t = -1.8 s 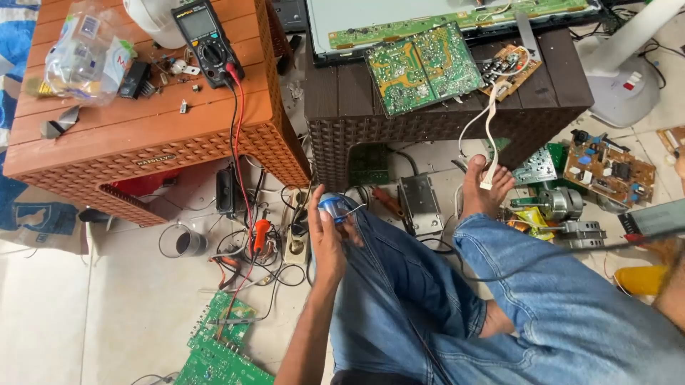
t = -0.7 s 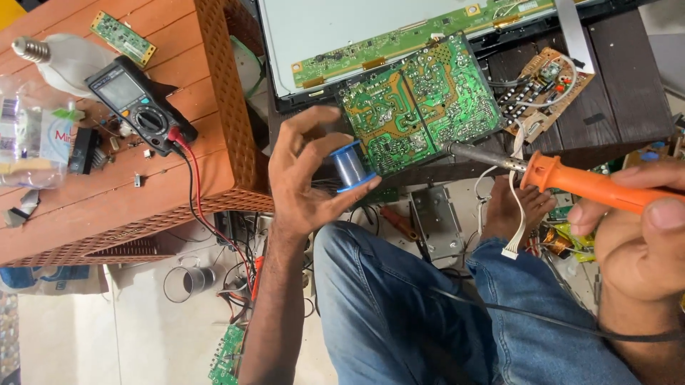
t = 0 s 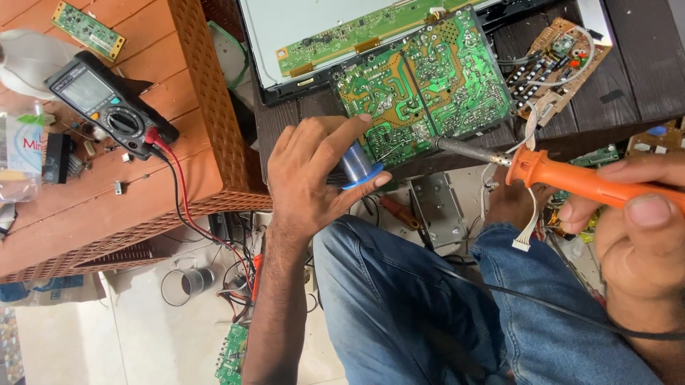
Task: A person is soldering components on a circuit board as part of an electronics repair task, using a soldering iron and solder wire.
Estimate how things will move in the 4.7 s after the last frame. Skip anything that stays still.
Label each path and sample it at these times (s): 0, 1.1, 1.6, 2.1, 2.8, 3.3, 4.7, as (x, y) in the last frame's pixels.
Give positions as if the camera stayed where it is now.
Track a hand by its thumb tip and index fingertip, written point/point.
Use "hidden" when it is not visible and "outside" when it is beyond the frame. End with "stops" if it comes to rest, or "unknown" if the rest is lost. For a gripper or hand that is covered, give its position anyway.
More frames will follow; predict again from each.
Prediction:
blue spool of solder wire: (358, 164) (361, 154) (363, 153) stops
right hand: (648, 200)/(620, 171) (639, 202)/(613, 174) (634, 200)/(609, 171) (633, 197)/(608, 172) (644, 207)/(617, 177) (632, 202)/(608, 174) (657, 199)/(636, 170)

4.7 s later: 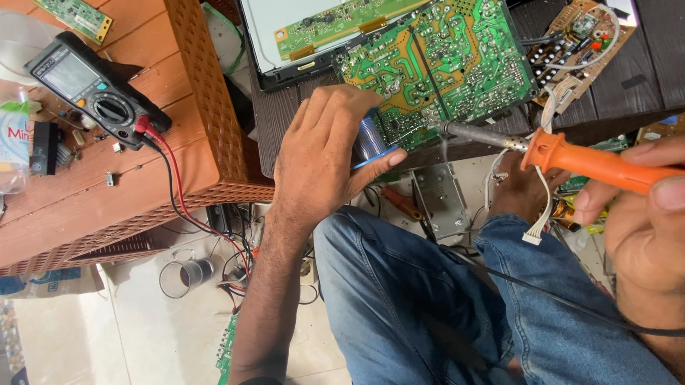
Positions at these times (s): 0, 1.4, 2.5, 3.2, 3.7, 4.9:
blue spool of solder wire: (370, 139) (371, 137) (379, 140) (383, 140) (389, 139) (394, 138)
orange-handled soldering iron: (548, 152) (564, 150) (545, 156) stops
left hand: (408, 154)/(377, 97) (413, 158)/(379, 94) (421, 148)/(389, 97) (424, 147)/(395, 94) (431, 143)/(398, 92) (435, 137)/(403, 92)
right hand: (673, 187)/(650, 158) outside/(654, 160) (670, 202)/(666, 192) (667, 199)/(661, 191) (668, 195)/(644, 166) (668, 206)/(665, 200)

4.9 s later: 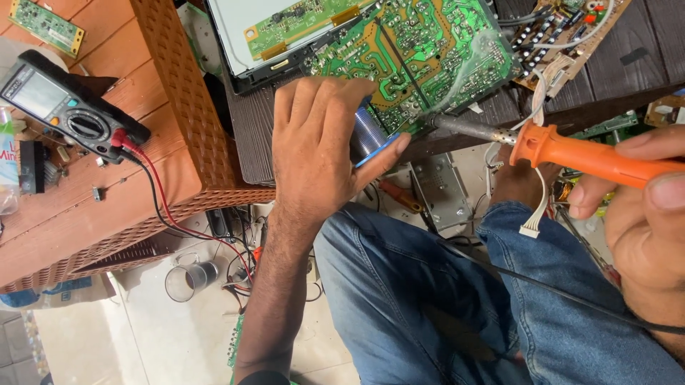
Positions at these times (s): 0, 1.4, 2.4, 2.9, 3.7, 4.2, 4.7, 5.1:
blue spool of solder wire: (368, 134) (374, 128) (375, 127) (376, 127) (382, 125) (383, 122) (373, 117) (368, 119)
orange-handled soldering iron: (537, 144) (528, 141) (523, 143) (519, 144) (520, 142) (521, 142) (535, 137) (528, 138)
left hand: (412, 130)/(372, 84) (421, 125)/(379, 79) (419, 126)/(381, 81) (421, 127)/(382, 81) (427, 124)/(388, 77) (429, 119)/(387, 74) (422, 126)/(380, 77) (415, 136)/(378, 73)
right hand: (669, 188)/(665, 182) (660, 169)/(620, 139) (650, 171)/(618, 140) (643, 175)/(614, 142) (640, 174)/(612, 140) (642, 173)/(614, 136) (672, 165)/(631, 132) (658, 163)/(619, 131)

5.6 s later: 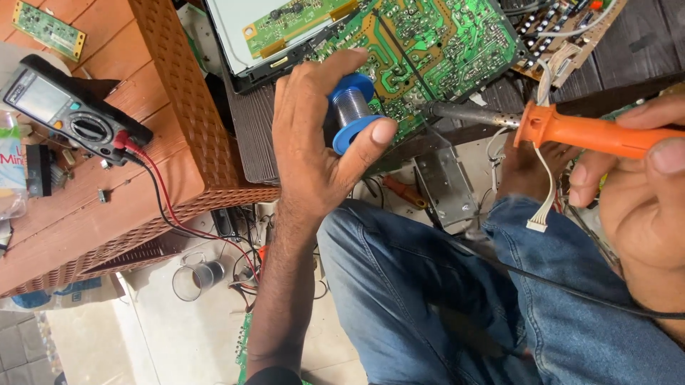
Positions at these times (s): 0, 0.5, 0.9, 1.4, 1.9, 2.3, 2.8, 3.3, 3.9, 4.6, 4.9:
blue spool of solder wire: (353, 110) (349, 112) (351, 114) (334, 114) (307, 90) (306, 90) (324, 99) (331, 100) (329, 98) (333, 99) (337, 98)
orange-handled soldering iron: (541, 125) (539, 126) (538, 123) (570, 112) (578, 108) (606, 117) (595, 120) (553, 128) (548, 125) stops
left hand: (397, 125)/(361, 59) (391, 127)/(358, 64) (391, 127)/(358, 67) (368, 119)/(354, 63) (340, 109)/(311, 44) (342, 105)/(308, 40) (360, 123)/(316, 47) (367, 122)/(330, 58) (367, 122)/(328, 57) (368, 123)/(333, 59) (372, 124)/(336, 59)
right hand: (662, 147)/(634, 119) (659, 147)/(625, 121) (660, 142)/(625, 115) outside/(652, 106) outside/(665, 102) outside outside/(679, 110) (684, 155)/(638, 120) (673, 152)/(632, 118) (666, 142)/(637, 117) (667, 142)/(638, 117)

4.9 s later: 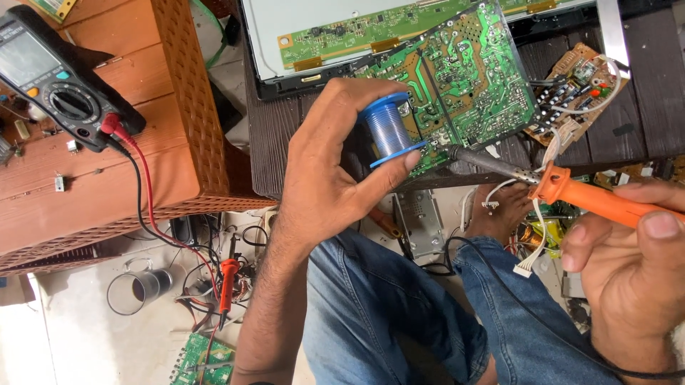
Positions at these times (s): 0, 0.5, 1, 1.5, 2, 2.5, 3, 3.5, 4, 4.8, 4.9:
blue spool of solder wire: (390, 128) (391, 128) (391, 128) (391, 129) (392, 131) (392, 132) (392, 131) (396, 133) (405, 140) (309, 326) (312, 324)
orange-handled soldering iron: (555, 184) (563, 184) (556, 183) (560, 170) (560, 174) (561, 178) (558, 179) (578, 176) (573, 187) outside outside
left hand: (416, 158)/(401, 92) (419, 157)/(404, 92) (416, 157)/(402, 92) (417, 157)/(405, 90) (417, 159)/(405, 92) (416, 160)/(405, 94) (415, 160)/(406, 94) (419, 160)/(409, 94) (424, 165)/(408, 97) (319, 304)/(304, 290) (320, 305)/(311, 290)
right hand: (658, 218)/(634, 192) (665, 226)/(635, 192) (658, 219)/(633, 190) (666, 196)/(639, 174) (663, 206)/(635, 177) (665, 215)/(638, 183) (657, 213)/(633, 187) (684, 217)/(653, 183) outside/(668, 202) outside outside

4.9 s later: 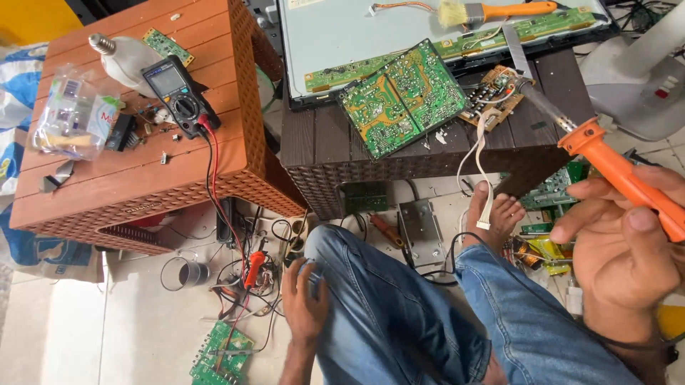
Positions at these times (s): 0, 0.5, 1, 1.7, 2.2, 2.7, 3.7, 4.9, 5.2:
blue spool of solder wire: (314, 278) (347, 222) (354, 181) (364, 119) (364, 119) (364, 119) hidden hidden hidden
orange-handled soldering iron: (585, 140) (636, 154) (643, 164) (633, 176) (625, 170) (625, 174) (626, 173) (642, 173) (636, 171)
green and ochre power circuit board: (402, 99) (402, 99) (402, 99) (408, 105) (416, 68) (404, 95) (405, 90) (422, 103) (423, 115)
left hand: (324, 281)/(316, 263) (363, 201)/(349, 208) (388, 162)/(382, 105) (383, 146)/(379, 107) (368, 61)/(367, 58) (351, 75)/(356, 80) (390, 99)/(348, 62) (367, 120)/(381, 96) (361, 126)/(384, 110)
right hand: (638, 213)/(638, 165) outside outside (678, 243)/(679, 201) (684, 239)/outside outside outside outside outside

